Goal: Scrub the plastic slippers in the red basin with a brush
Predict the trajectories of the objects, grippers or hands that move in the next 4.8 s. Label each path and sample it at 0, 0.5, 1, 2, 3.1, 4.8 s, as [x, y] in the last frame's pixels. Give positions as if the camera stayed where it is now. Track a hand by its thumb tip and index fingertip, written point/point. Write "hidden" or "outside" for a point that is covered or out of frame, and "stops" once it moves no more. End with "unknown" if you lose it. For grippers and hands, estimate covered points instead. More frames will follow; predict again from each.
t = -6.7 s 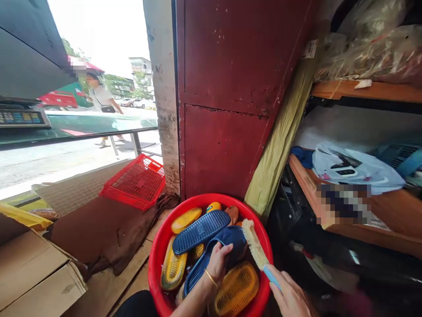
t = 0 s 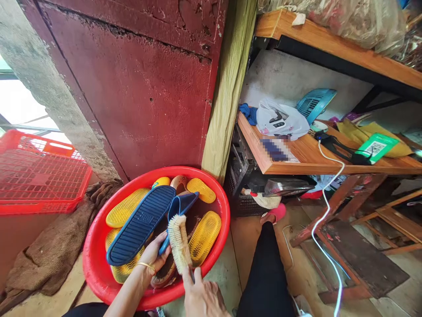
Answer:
blue plastic slipper: [175, 217] [177, 221] [178, 225] [172, 233] [189, 224] [179, 221]
scrub brush with blue handle: [180, 246] [206, 213] [206, 231] hidden [207, 208] hidden
left hand: [169, 236]/[170, 232] [170, 235]/[171, 230] [171, 235]/[171, 229] [164, 237]/[165, 227] [179, 250]/[186, 230] [172, 231]/[180, 228]
right hand: [196, 296]/[185, 272] [218, 237]/[213, 219] [225, 255]/[214, 248] unknown

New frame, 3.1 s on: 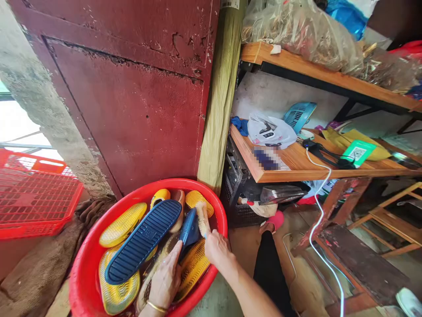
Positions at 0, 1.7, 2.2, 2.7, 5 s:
blue plastic slipper: [185, 238] [174, 236] [172, 245] [174, 244] [172, 241]
scrub brush with blue handle: [203, 220] hidden [178, 241] [184, 237] [184, 262]
left hand: [176, 267]/[182, 245] [167, 247]/[176, 243] [167, 248]/[173, 244] [168, 249]/[172, 244] [160, 253]/[165, 247]

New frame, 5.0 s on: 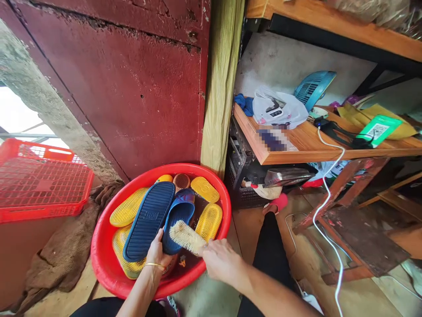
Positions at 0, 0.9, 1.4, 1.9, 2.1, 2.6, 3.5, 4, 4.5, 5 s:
blue plastic slipper: [177, 221] [186, 221] [184, 219] [179, 219] [181, 216] [185, 222] [187, 226] [194, 219] [187, 221] [184, 226]
scrub brush with blue handle: [189, 239] [201, 225] [193, 227] [186, 216] [179, 232] [195, 226] [200, 217] [211, 207] [208, 207] [205, 208]
left hand: [167, 231]/[171, 226] [181, 236]/[179, 221] [183, 245]/[178, 229] [178, 227]/[178, 228] [173, 226]/[174, 227] [182, 234]/[179, 228] [186, 243]/[184, 228] [187, 248]/[191, 228] [183, 228]/[181, 220] [180, 229]/[180, 219]
right hand: [209, 266]/[204, 260] [215, 246]/[206, 236] [200, 238]/[193, 236] [191, 229]/[185, 224] [187, 263]/[181, 246] [205, 241]/[197, 240] [219, 242]/[209, 228] [215, 223]/[209, 215] unknown

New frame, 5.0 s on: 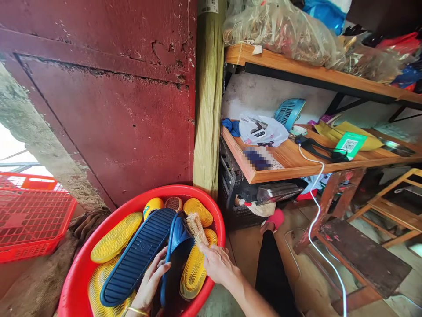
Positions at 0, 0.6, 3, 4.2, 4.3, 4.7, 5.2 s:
blue plastic slipper: [175, 257] [172, 258] [167, 263] [167, 271] [167, 272] [163, 270] [163, 269]
scrub brush with blue handle: [198, 232] [196, 234] [194, 225] [182, 241] [192, 248] [199, 255] [190, 255]
left hand: [169, 261]/[170, 248] [167, 267]/[171, 250] [156, 256]/[161, 251] [154, 264]/[161, 249] [153, 264]/[160, 249] stops
right hand: [209, 260]/[199, 245] [207, 263]/[198, 248] [197, 250]/[195, 230] [202, 258]/[190, 250] [214, 265]/[201, 260] [221, 278]/[207, 265] [210, 279]/[197, 265]

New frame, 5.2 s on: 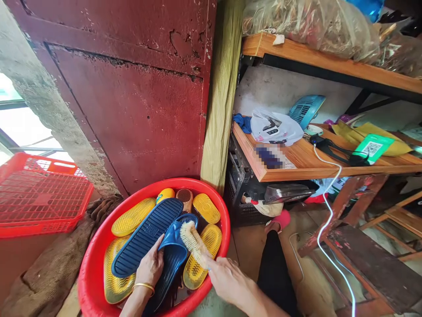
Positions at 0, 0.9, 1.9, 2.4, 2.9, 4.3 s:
blue plastic slipper: [170, 256] [158, 245] [177, 247] [175, 250] [173, 258] [164, 221]
scrub brush with blue handle: [196, 247] [210, 239] [196, 237] [197, 236] [199, 235] [207, 225]
left hand: [161, 248]/[166, 237] [150, 244]/[143, 234] [169, 250]/[165, 246] [167, 250]/[165, 244] [164, 248]/[167, 244] [154, 230]/[149, 220]
right hand: [215, 272]/[203, 256] [229, 262]/[217, 248] [211, 255]/[202, 243] unknown

